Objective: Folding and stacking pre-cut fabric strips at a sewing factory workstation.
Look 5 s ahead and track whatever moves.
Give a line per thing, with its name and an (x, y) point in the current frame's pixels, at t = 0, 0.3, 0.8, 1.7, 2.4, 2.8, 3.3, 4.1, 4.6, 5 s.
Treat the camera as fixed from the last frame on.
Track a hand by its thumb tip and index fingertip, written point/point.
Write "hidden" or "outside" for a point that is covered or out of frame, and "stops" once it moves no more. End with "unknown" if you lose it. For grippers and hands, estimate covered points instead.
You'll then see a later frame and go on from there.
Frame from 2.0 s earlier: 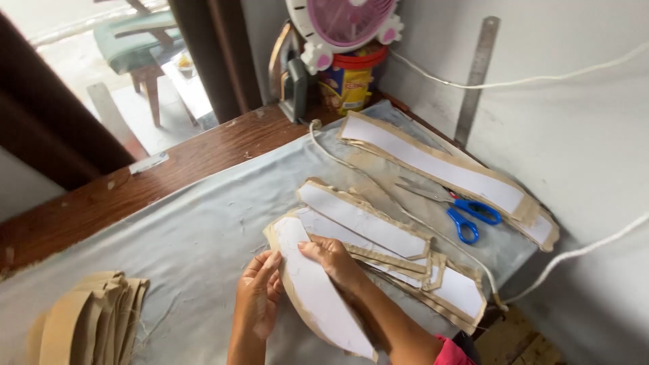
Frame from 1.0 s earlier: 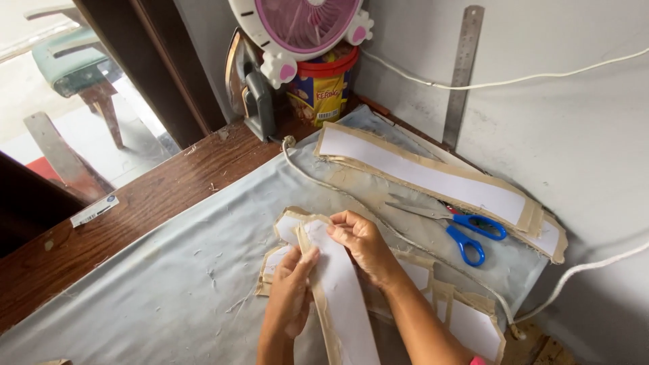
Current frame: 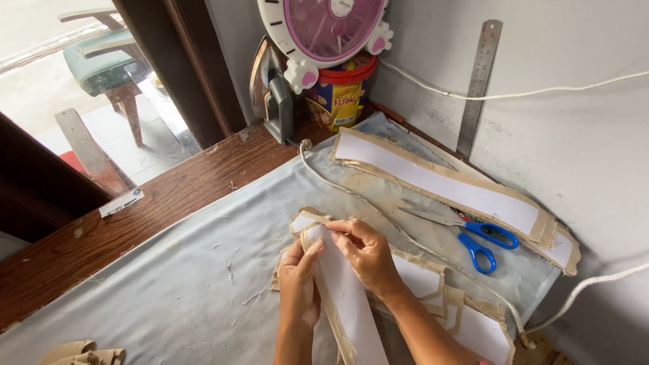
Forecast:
beige fabric cuff strip with white interfacing: (345, 299) (341, 303) (343, 304) (353, 303) (347, 315) (343, 291) (323, 279) (350, 301) (355, 304) (357, 298)
left hand: (321, 244)/(323, 232) (317, 239)/(323, 237) (316, 245)/(322, 247) (327, 254)/(321, 256) (303, 263)/(301, 257) (333, 270)/(333, 241) (335, 264)/(324, 252) (324, 250)/(332, 239) (326, 247)/(332, 253) (333, 253)/(341, 244)
right hand: (336, 235)/(326, 228) (334, 249)/(322, 244) (339, 249)/(326, 242) (346, 232)/(353, 236) (329, 261)/(341, 266) (345, 233)/(342, 247) (343, 241)/(332, 231) (336, 243)/(327, 243) (345, 225)/(342, 234) (350, 219)/(332, 232)

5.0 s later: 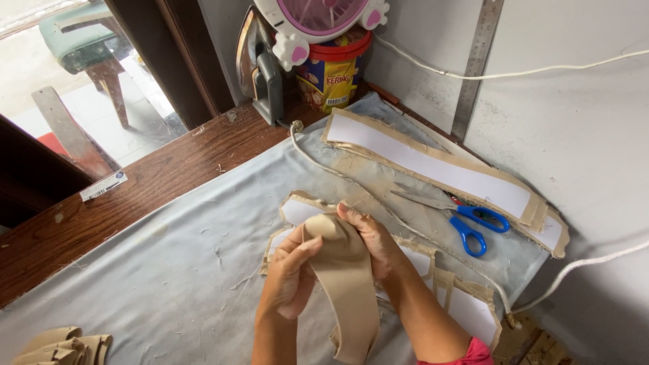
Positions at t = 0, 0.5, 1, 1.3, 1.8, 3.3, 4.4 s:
beige fabric cuff strip with white interfacing: (346, 284) (344, 288) (350, 289) (350, 291) (341, 282) (292, 216) (297, 208)
left hand: (321, 240)/(330, 230) (328, 243)/(336, 241) (321, 238)/(332, 232) (316, 236)/(328, 224) (321, 227)/(325, 237) (283, 221)/(254, 220) (301, 224)/(294, 230)
right hand: (339, 204)/(321, 218) (333, 210)/(338, 228) (331, 214)/(335, 237) (330, 213)/(322, 231) (334, 217)/(331, 213) (325, 221)/(316, 221) (344, 201)/(310, 207)

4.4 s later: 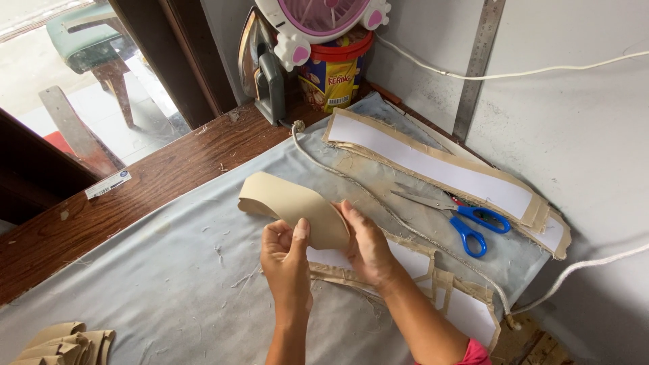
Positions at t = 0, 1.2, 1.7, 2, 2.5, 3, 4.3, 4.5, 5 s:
beige fabric cuff strip with white interfacing: (297, 207) (324, 221) (291, 215) (291, 204) (280, 236) (281, 232) (58, 360) outside outside
left hand: (301, 223)/(295, 229) (361, 252)/(359, 256) (327, 229)/(335, 243) (315, 222)/(316, 228) (221, 248)/(231, 202) (192, 233)/(184, 236) outside outside (197, 336)/(198, 320)
right hand: (344, 200)/(311, 206) (343, 221)/(342, 212) (359, 197)/(341, 208) (342, 211)/(335, 213) (352, 222)/(350, 215) (366, 196)/(358, 203) (357, 212)/(343, 206) (351, 216)/(343, 211) (325, 244)/(340, 211)

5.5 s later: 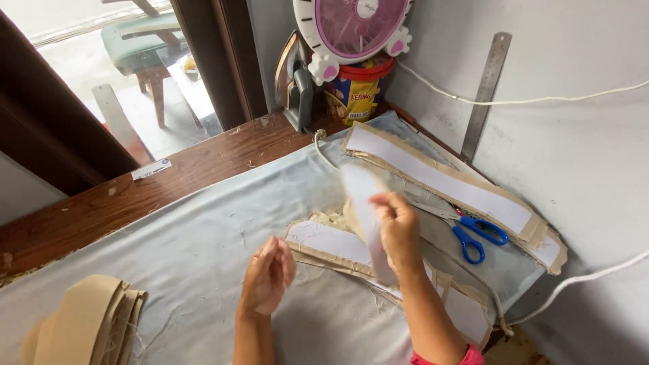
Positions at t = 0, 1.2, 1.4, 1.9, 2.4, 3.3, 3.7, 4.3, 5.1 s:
beige fabric cuff strip with white interfacing: (369, 218) (328, 266) (332, 260) (307, 273) (320, 274) (310, 283) (309, 287) stops
left hand: (275, 237)/(285, 261) (305, 234)/(300, 226) (314, 235)/(312, 225) (290, 229)/(283, 214) (300, 223)/(306, 219) (294, 224)/(300, 224) (298, 223)/(295, 235) (298, 225)/(300, 234) (303, 228)/(300, 239)
right hand: (382, 208)/(368, 202) (334, 207)/(324, 214) (324, 214)/(313, 222) (307, 235)/(297, 233) (319, 214)/(317, 212) (318, 231)/(305, 221) (311, 237)/(301, 234) (315, 234)/(302, 224) (312, 240)/(301, 240)

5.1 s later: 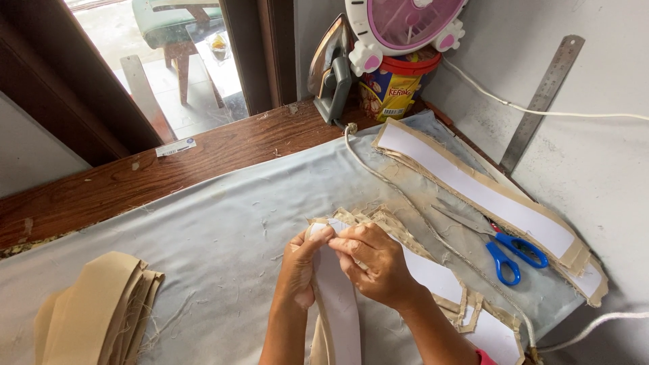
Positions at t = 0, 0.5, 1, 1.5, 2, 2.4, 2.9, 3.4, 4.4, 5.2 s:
beige fabric cuff strip with white interfacing: (337, 296) (339, 295) (347, 295) (358, 285) (340, 263) (342, 234) (366, 280) (366, 292) (364, 293) (365, 283)
left hand: (331, 230)/(326, 240) (333, 237)/(331, 244) (327, 236)/(324, 232) (340, 237)/(334, 238) (322, 235)/(322, 224) (272, 214)/(288, 200) (329, 242)/(323, 201) (350, 233)/(347, 253) (347, 236)/(362, 233) (335, 222)/(348, 218)
right hand: (342, 245)/(331, 244) (338, 237)/(335, 243) (351, 225)/(358, 240) (355, 223)/(358, 229) (352, 223)/(339, 227) (392, 257)/(355, 219) (345, 237)/(352, 213) (367, 216)/(358, 216) (365, 212)/(364, 227) (352, 223)/(342, 219)

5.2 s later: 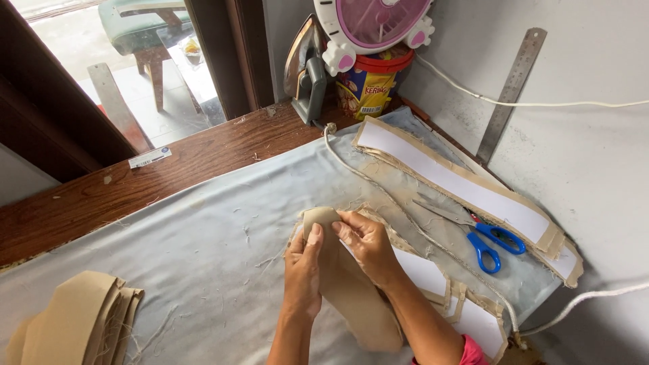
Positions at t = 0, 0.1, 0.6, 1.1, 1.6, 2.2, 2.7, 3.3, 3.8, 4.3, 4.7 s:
beige fabric cuff strip with white interfacing: (352, 284) (349, 285) (308, 266) (311, 253) (307, 222) (267, 223) (275, 225) (302, 225) (280, 223) (288, 212) (297, 223)
left hand: (318, 225)/(331, 221) (313, 228)/(317, 219) (248, 226)/(262, 218) (266, 223)/(282, 218) (304, 224)/(308, 217) (278, 224)/(273, 219) (309, 225)/(311, 225) (341, 242)/(338, 225) (315, 227)/(318, 215) (321, 226)/(326, 218) (327, 243)/(331, 226)
right hand: (335, 225)/(325, 222) (334, 228)/(325, 234) (319, 259)/(308, 247) (327, 229)/(319, 219) (332, 226)/(320, 227) (319, 244)/(312, 230) (341, 217)/(328, 230) (338, 234)/(340, 226) (340, 222)/(331, 216) (334, 227)/(328, 223) (347, 218)/(350, 221)

